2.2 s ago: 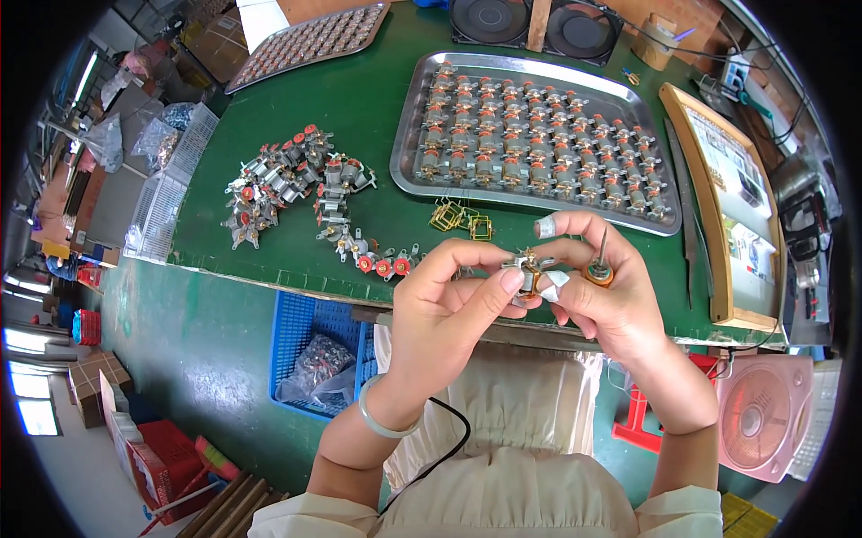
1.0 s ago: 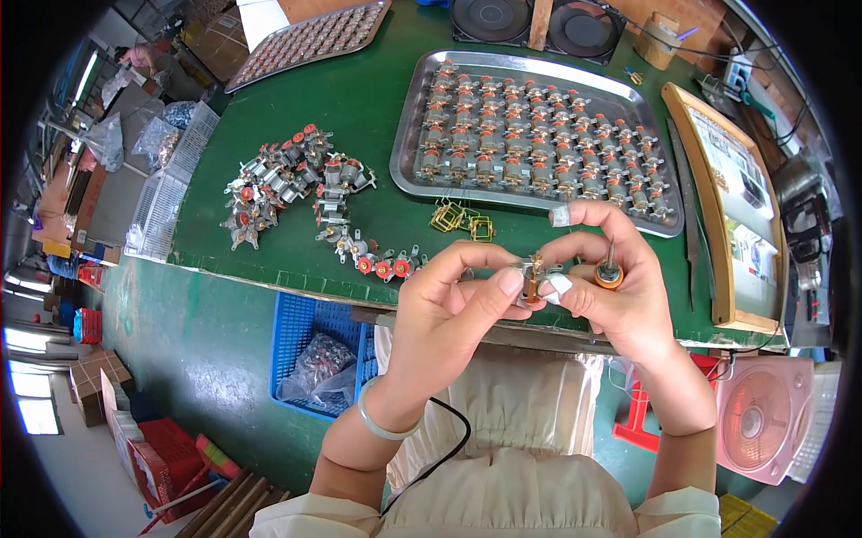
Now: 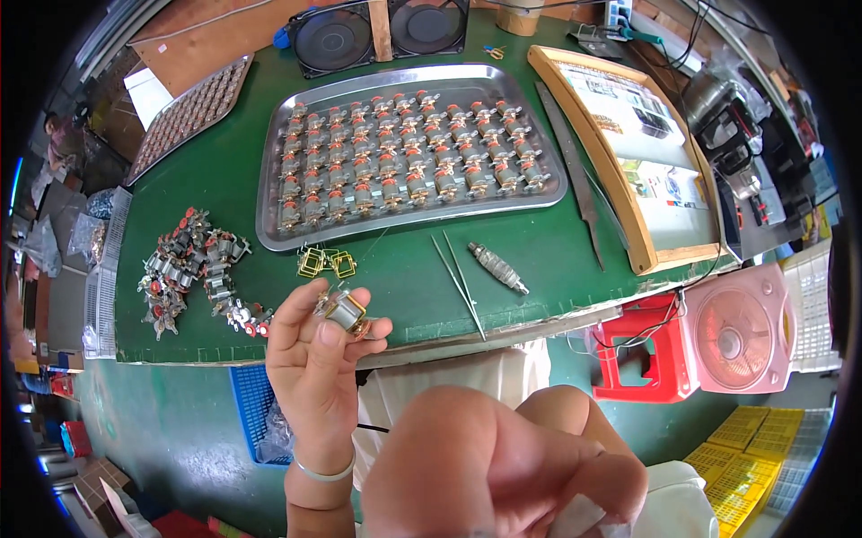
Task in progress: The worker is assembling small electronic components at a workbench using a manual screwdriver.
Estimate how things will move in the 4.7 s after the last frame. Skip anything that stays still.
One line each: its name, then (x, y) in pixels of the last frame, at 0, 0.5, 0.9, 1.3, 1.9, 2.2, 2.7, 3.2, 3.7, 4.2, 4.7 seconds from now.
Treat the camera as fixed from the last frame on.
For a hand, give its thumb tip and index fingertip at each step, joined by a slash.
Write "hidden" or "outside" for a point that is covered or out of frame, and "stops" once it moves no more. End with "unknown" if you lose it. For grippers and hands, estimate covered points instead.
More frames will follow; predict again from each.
orange-handled screwdriver: (476, 403) (487, 517) (433, 342) (424, 323) (429, 318) (426, 315) (452, 304) (517, 235) (457, 242) (453, 237) (457, 235)
small metal component with red cap: (343, 311) (351, 301) (342, 281) (337, 272) (330, 285) (329, 285) (329, 284) (430, 296) (436, 297) stops
left hand: (327, 322)/(319, 279) (333, 315)/(324, 269) (317, 297)/(323, 252) (319, 292)/(314, 249) (318, 305)/(302, 260) unknown
right hand: (421, 535)/(403, 425) (534, 530)/(499, 487) (432, 358)/(425, 315) (433, 336)/(427, 298) (451, 298)/(428, 312) (437, 301)/(439, 325) (459, 288)/(455, 316) (506, 249)/(531, 201) (464, 253)/(463, 166) (472, 233)/(442, 162) (476, 217)/(460, 151)

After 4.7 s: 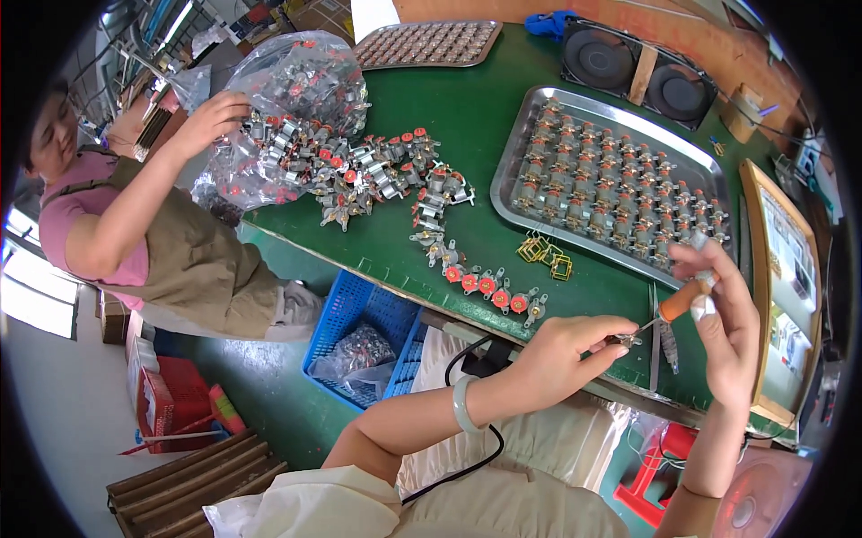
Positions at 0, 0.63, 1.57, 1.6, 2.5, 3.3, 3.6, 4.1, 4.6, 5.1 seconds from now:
orange-handled screwdriver: (676, 304) (672, 315) (679, 366) (680, 364) (667, 388) (637, 371) (638, 358) (644, 364) (659, 354) (649, 369)
small metal component with red cap: (624, 340) (623, 342) (619, 350) (618, 349) (619, 335) (595, 292) (596, 289) (619, 320) (615, 331) (615, 323)
left hand: (617, 352)/(631, 326) (618, 354)/(631, 328) (606, 331)/(624, 317) (606, 330)/(624, 318) (609, 341)/(619, 301) (579, 296)/(588, 261) (582, 296)/(585, 258) (587, 311)/(607, 279) (600, 330)/(602, 317) (600, 322)/(598, 310)
right hand: (698, 300)/(708, 242) (682, 296)/(696, 292) (645, 360)/(641, 339) (648, 355)/(641, 333) (678, 354)/(655, 339) (617, 380)/(650, 359) (628, 372)/(645, 341) (628, 376)/(625, 344) (619, 357)/(619, 334) (608, 351)/(619, 328)

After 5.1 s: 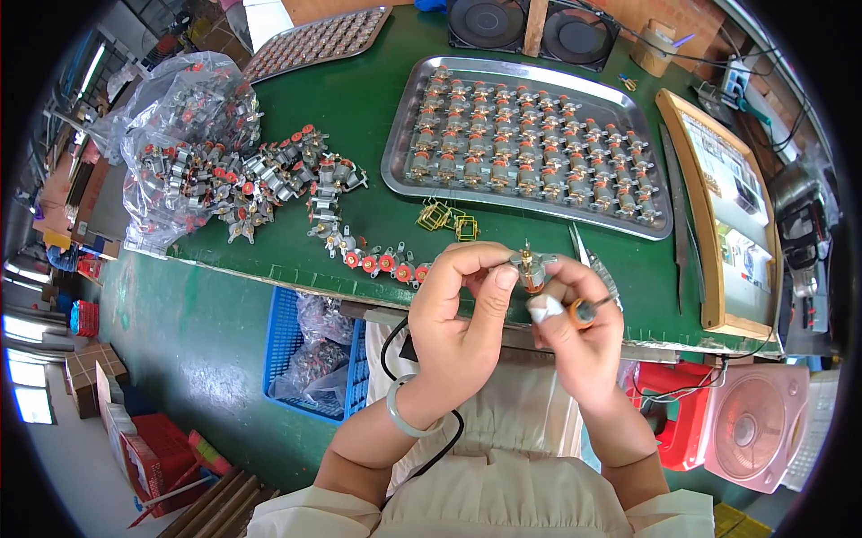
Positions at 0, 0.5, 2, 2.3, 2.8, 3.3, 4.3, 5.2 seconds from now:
orange-handled screwdriver: (583, 312) (588, 290) (616, 319) (619, 291) (607, 299) (563, 261) (571, 165) (505, 232)
small metal component with red cap: (531, 270) (531, 272) (543, 263) (552, 269) (537, 260) (499, 231) hidden hidden
small metal component with red cap: (441, 270) (441, 270) (441, 270) (441, 270) (441, 270) (441, 270) (441, 270) (468, 268)
metal tweezers: (580, 247) (580, 247) (571, 292) (590, 328) (565, 291) (567, 291) (572, 292) hidden
left hand: (510, 273)/(506, 261) (507, 274)/(506, 256) (537, 288)/(527, 260) (543, 300)/(530, 266) (536, 293)/(516, 247) (511, 273)/(475, 208) (402, 287)/(401, 261) (456, 293)/(435, 253)
right hand: (532, 302)/(539, 275) (552, 294)/(538, 282) (569, 309)/(581, 289) (583, 301)/(576, 315) (578, 288)/(582, 265) (555, 246)/(543, 218) (528, 179)/(525, 161) (481, 259)/(470, 244)

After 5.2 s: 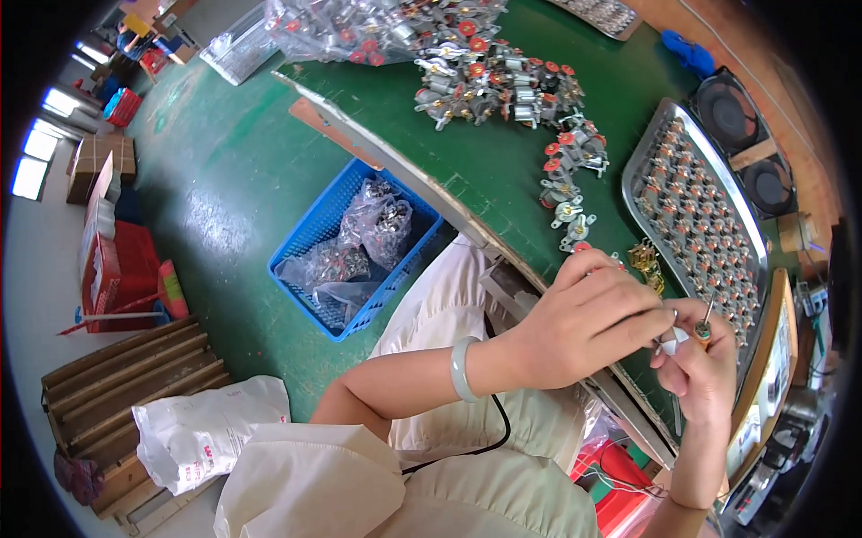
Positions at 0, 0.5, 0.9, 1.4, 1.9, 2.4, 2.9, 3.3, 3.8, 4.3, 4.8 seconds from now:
orange-handled screwdriver: (703, 331) (695, 377) (680, 366) (724, 369) (679, 382) (698, 357) (699, 383) (683, 335) (702, 336) (709, 357) (706, 372)
small metal component with red cap: (665, 336) (667, 325) (664, 329) (652, 316) (662, 338) (656, 326) (666, 332) (622, 263) (650, 300) (680, 332) (684, 340)
small rectangular brass frame: hidden hidden hidden hidden hidden hidden hidden hidden (680, 298) (678, 333) (681, 333)
left hand: (637, 346)/(667, 315) (643, 333)/(668, 301) (638, 321)/(658, 299) (636, 324)/(650, 298) (636, 337)/(653, 317) (643, 309)/(646, 296) (652, 311)/(656, 304) (599, 243)/(608, 227) (636, 290)/(641, 274) (673, 326)/(676, 306) (675, 340)/(680, 313)
right hand: (677, 337)/(664, 311) (672, 341)/(695, 313) (665, 347)/(684, 332) (685, 357)/(702, 325) (653, 367)/(679, 333) (675, 343)/(686, 323) (677, 357)/(691, 343) (668, 325)/(690, 297) (676, 327)/(710, 280) (694, 343)/(694, 299) (684, 360)/(707, 329)

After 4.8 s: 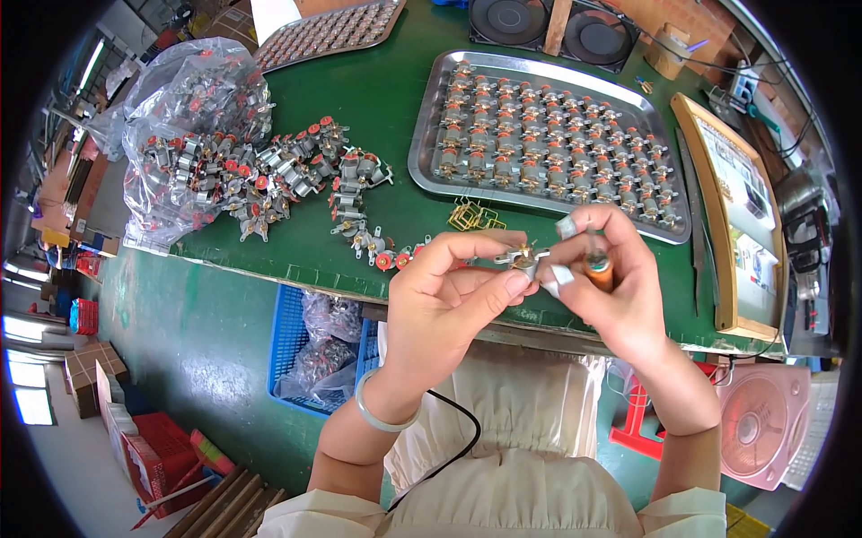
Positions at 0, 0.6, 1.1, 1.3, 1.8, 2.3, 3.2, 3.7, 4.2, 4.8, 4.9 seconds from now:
orange-handled screwdriver: (598, 266) (559, 298) (556, 293) (574, 294) (560, 307) (575, 300) (617, 232) (612, 233) (612, 242) (614, 249) (625, 246)
small metal component with red cap: (524, 262) (489, 231) (490, 229) (507, 231) (501, 244) (509, 244) (559, 286) stops
small rectangular brass frame: (525, 256) (493, 230) (488, 224) (501, 227) (493, 240) (500, 240) hidden hidden hidden hidden hidden
left hand: (510, 271)/(503, 242) (475, 241)/(473, 203) (483, 242)/(466, 200) (485, 247)/(470, 200) (488, 260)/(471, 208) (492, 259)/(482, 212) (549, 300)/(559, 269) stops
right hand: (556, 276)/(568, 227) (556, 316)/(565, 274) (587, 283)/(547, 286) (593, 300)/(580, 280) (582, 295)/(558, 304) (591, 293)/(589, 280) (619, 243)/(630, 169) (629, 236)/(622, 160) (624, 223)/(620, 161) (595, 210)/(632, 243) (619, 207)/(644, 242)

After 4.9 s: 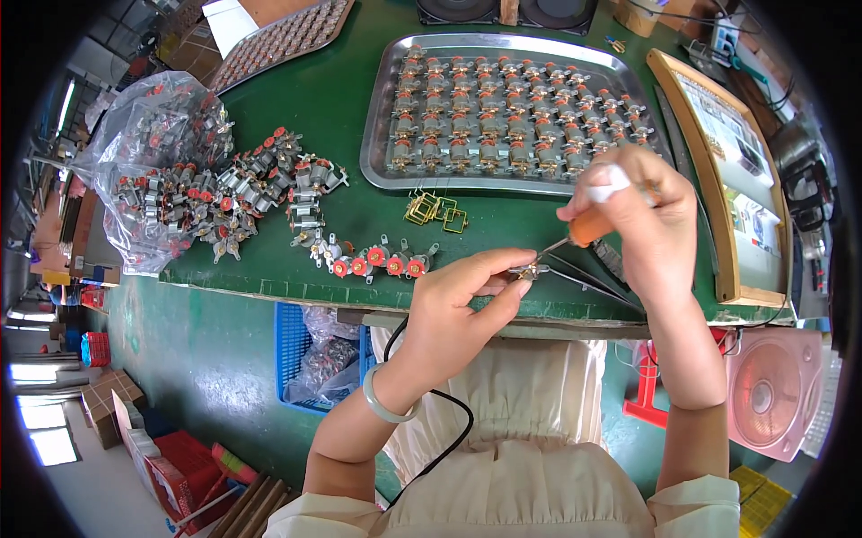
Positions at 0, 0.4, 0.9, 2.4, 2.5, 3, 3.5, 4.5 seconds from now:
orange-handled screwdriver: (590, 225) (618, 269) (635, 269) (597, 230) (597, 238) (593, 234) (590, 235) (615, 246)
small metal component with red cap: (531, 270) (533, 270) (538, 279) (540, 274) (541, 275) (541, 273) (539, 279) (548, 281)
left hand: (516, 289)/(523, 253) (504, 255)/(529, 234) (504, 257)/(531, 238) (525, 278)/(528, 265) (524, 276)/(527, 264) (525, 275)/(528, 262) (531, 278)/(526, 265) (537, 283)/(533, 272)
right hand: (576, 181)/(615, 217) (570, 265)/(560, 249) (585, 258)/(573, 239) (602, 245)/(622, 156) (612, 256)/(615, 164) (608, 250)/(604, 167) (609, 243)/(601, 162) (612, 202)/(630, 227)

